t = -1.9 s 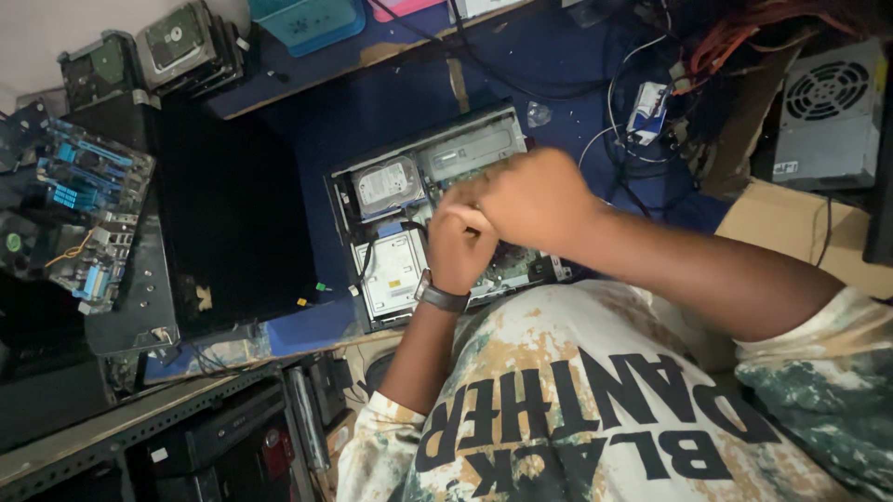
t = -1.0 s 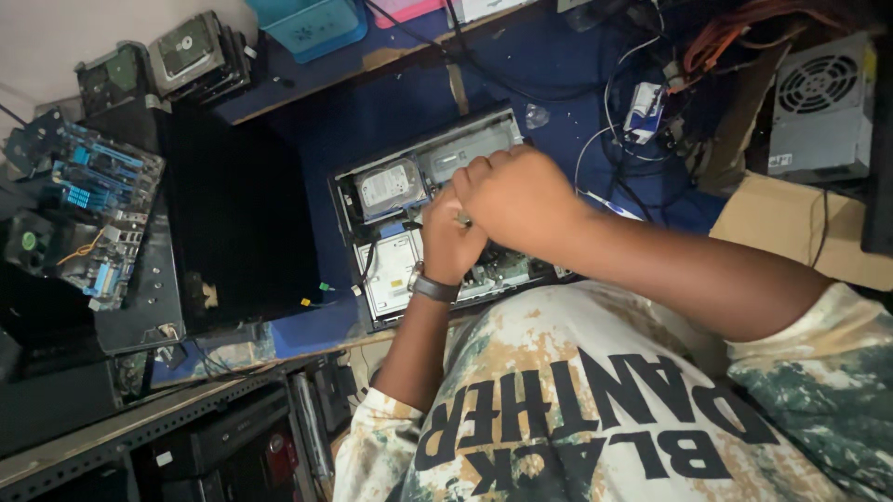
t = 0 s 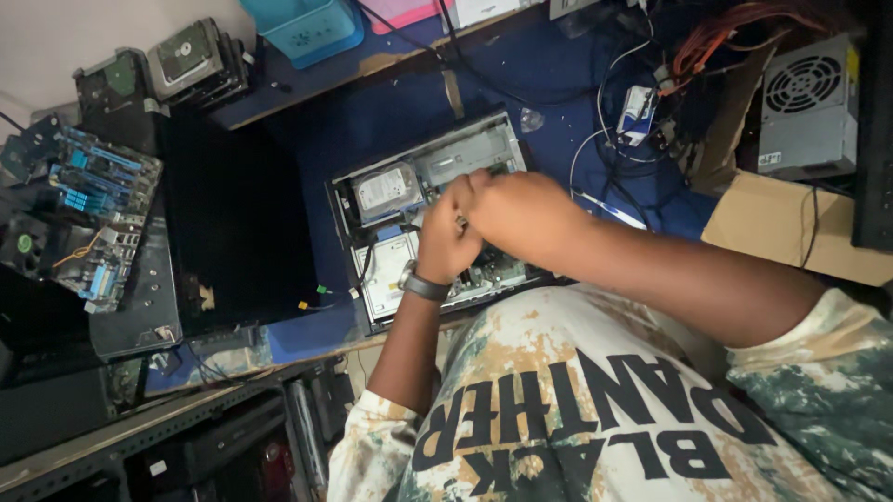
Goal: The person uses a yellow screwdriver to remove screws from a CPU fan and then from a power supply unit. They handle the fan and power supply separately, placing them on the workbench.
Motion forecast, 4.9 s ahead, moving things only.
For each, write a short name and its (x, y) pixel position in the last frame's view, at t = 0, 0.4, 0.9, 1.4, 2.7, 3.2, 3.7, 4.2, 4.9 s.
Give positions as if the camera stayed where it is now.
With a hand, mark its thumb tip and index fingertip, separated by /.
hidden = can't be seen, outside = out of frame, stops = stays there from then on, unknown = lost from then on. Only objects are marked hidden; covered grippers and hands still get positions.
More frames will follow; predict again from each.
yellow screwdriver: (462, 222) hidden hidden hidden hidden hidden (496, 187) (495, 205) (493, 230)
left hand: (482, 213)/(481, 183) (478, 206)/(464, 181) (486, 217)/(480, 213) (490, 214)/(482, 205) (476, 207)/(458, 182) (483, 214)/(476, 206) (449, 259)/(448, 249) (476, 311)/(466, 295) (480, 309)/(467, 302)
right hand: (480, 214)/(472, 190) (478, 212)/(468, 190) (457, 207)/(478, 190) (448, 209)/(470, 192) (430, 197)/(457, 219) (445, 219)/(463, 226) (482, 127)/(496, 163) (470, 192)/(497, 209) (520, 189)/(530, 218)

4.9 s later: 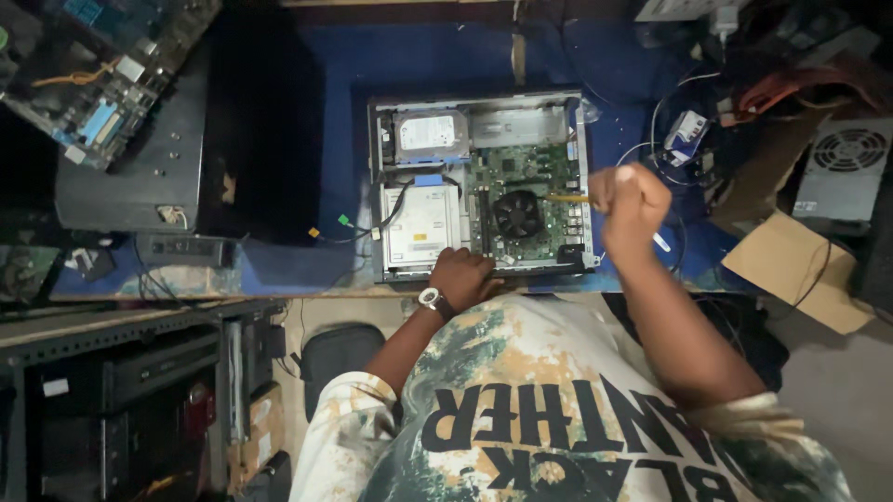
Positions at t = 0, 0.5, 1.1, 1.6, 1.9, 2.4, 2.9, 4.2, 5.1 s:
yellow screwdriver: (583, 199) (759, 291) (711, 291) (612, 264) (531, 255) (509, 257) (494, 257) (417, 217) (414, 263)
grey power supply unit with cables: (841, 172) (841, 172) (841, 172) (841, 172) (847, 172) (837, 165) (866, 156) (673, 265) (488, 277)
open desktop computer case: (481, 187) (468, 148) (453, 105) stops
left hand: (503, 282)/(489, 272) (492, 234)/(487, 222) (476, 190)/(470, 169) (579, 274)/(582, 274) (523, 267)/(523, 266) (511, 266)/(509, 264) (498, 265)/(500, 265) (432, 235)/(434, 219) (411, 285)/(407, 280)
right hand: (634, 164)/(625, 198) (872, 287)/(824, 316) (785, 272)/(757, 289) (701, 221)/(680, 228) (825, 206)/(890, 222) (815, 184)/(855, 209) (838, 157)/outside (748, 292)/(761, 241) (524, 244)/(520, 238)

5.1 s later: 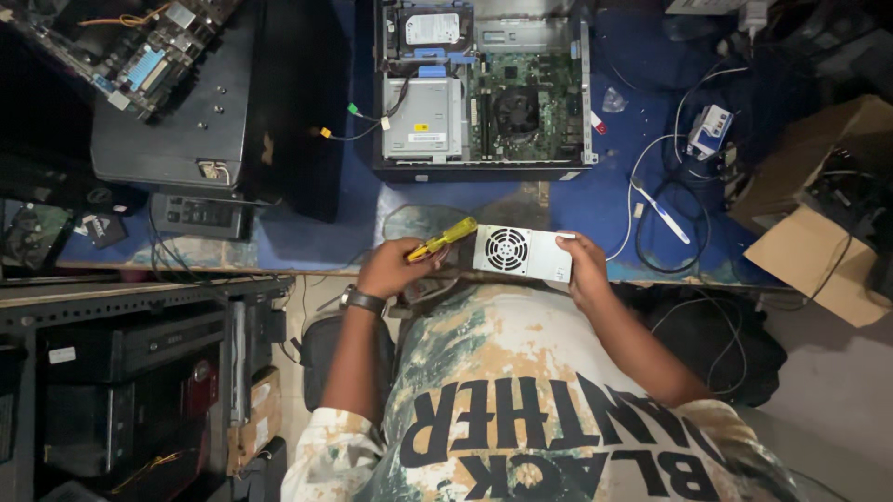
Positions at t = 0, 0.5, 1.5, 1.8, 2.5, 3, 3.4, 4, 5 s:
yellow screwdriver: (438, 243) (447, 234) (443, 224) (441, 191) (616, 192) (619, 192) (612, 192) (602, 201) (608, 191)
grey power supply unit with cables: (523, 254) (530, 237) (538, 223) (576, 225) (576, 225) (576, 225) (576, 225) (546, 229) (557, 239)
left hand: (435, 264)/(429, 260) (449, 256)/(439, 245) (448, 251)/(427, 218) (427, 229)/(422, 198) (578, 211)/(588, 198) (583, 212)/(590, 201) (579, 212)/(587, 200) (513, 248)/(523, 216) (572, 216)/(578, 202)
right hand: (552, 226)/(547, 221) (552, 210)/(543, 210) (561, 199)/(573, 191) (542, 197)/(550, 183) (595, 202)/(618, 166) (597, 202)/(619, 167) (594, 201)/(610, 169) (624, 186)/(592, 201) (617, 147)/(602, 186)

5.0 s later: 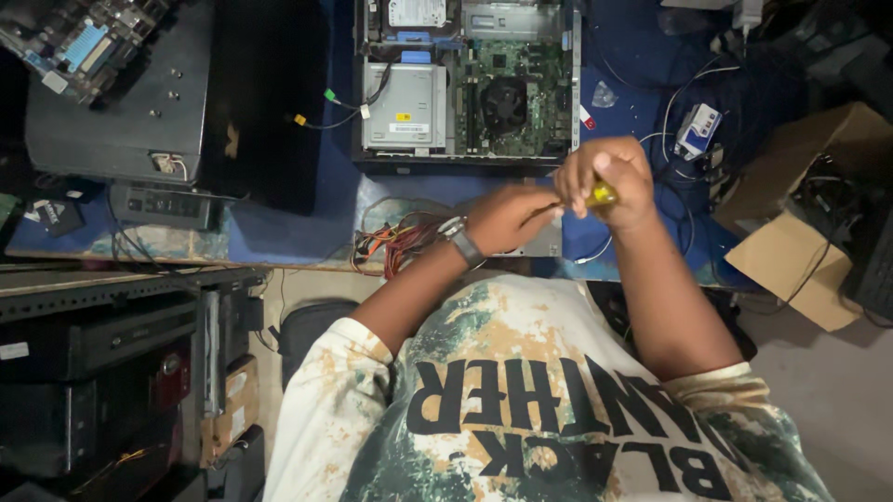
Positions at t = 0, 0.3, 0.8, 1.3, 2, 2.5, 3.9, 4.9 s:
yellow screwdriver: (594, 195) (590, 187) (577, 184) hidden hidden hidden (584, 194) (499, 215)
left hand: (557, 217)/(564, 203) (561, 210)/(561, 194) (555, 209)/(560, 199) (548, 217)/(560, 202) (550, 210)/(542, 200) (538, 212)/(536, 206) (551, 214)/(553, 202) (533, 218)/(508, 216)
right hand: (606, 152)/(589, 191) (598, 180)/(589, 178) (594, 143)/(574, 188) (587, 157)/(601, 202) (601, 192)/(574, 203) (585, 189)/(566, 204) (621, 155)/(580, 204) (525, 226)/(522, 199)

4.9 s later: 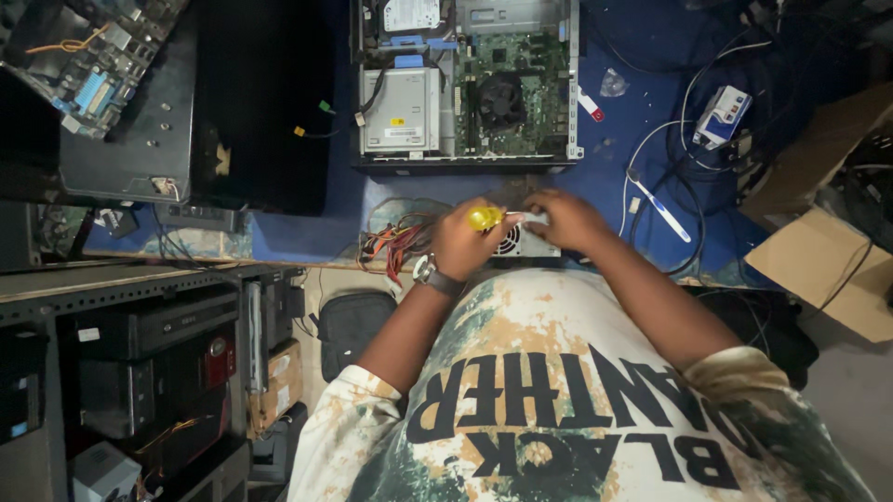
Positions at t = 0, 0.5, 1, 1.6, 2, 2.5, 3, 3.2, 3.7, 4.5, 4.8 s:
yellow screwdriver: (486, 218) (464, 230) (411, 244) (389, 242) (413, 263) (517, 255) (500, 251) stops
left hand: (519, 220)/(496, 218) (508, 224)/(487, 221) (467, 235)/(454, 229) (447, 236)/(434, 232) (458, 243)/(459, 236) (520, 262)/(519, 245) (490, 260)/(489, 243) stops
right hand: (518, 226)/(516, 199) (510, 215)/(508, 207) (551, 195)/(548, 186) (607, 182)/(606, 179) (612, 164)/(610, 154) (523, 270)/(500, 232) (510, 265)/(489, 235) (506, 264)/(488, 234) (509, 264)/(485, 234) stops

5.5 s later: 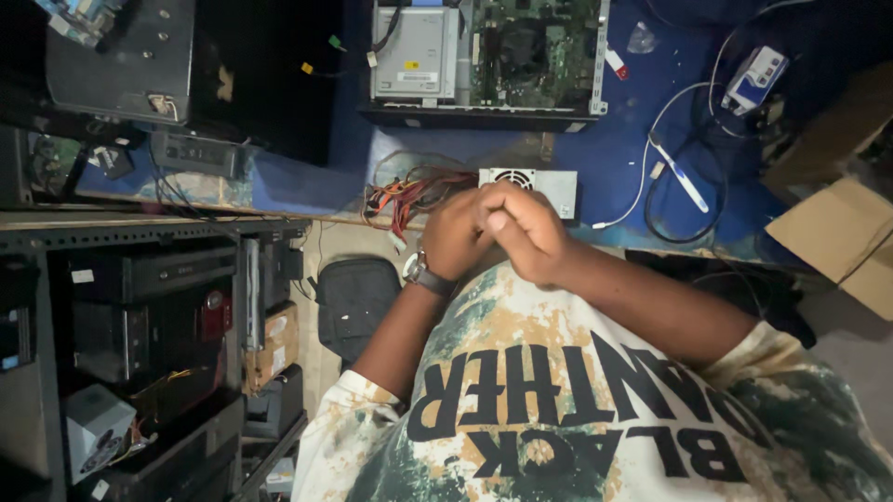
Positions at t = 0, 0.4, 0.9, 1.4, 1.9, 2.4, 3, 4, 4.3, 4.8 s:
yellow screwdriver: hidden hidden hidden hidden (517, 196) (542, 197) (572, 198) (538, 211) (516, 194) (518, 189)
left hand: (503, 220)/(499, 199) (483, 225)/(493, 211) (484, 219)/(496, 208) (482, 222)/(479, 218) (499, 213)/(495, 199) (505, 223)/(507, 211) (520, 224)/(519, 206) (509, 221)/(511, 210) (501, 208)/(502, 196) (506, 219)/(500, 197)
right hand: (495, 212)/(488, 220) (499, 196)/(494, 213) (492, 199)/(495, 219) (462, 220)/(484, 233) (473, 201)/(492, 189) (511, 198)/(548, 225) (537, 166)/(558, 212) (510, 184)/(517, 214) (487, 210)/(501, 189) (488, 201)/(502, 188)

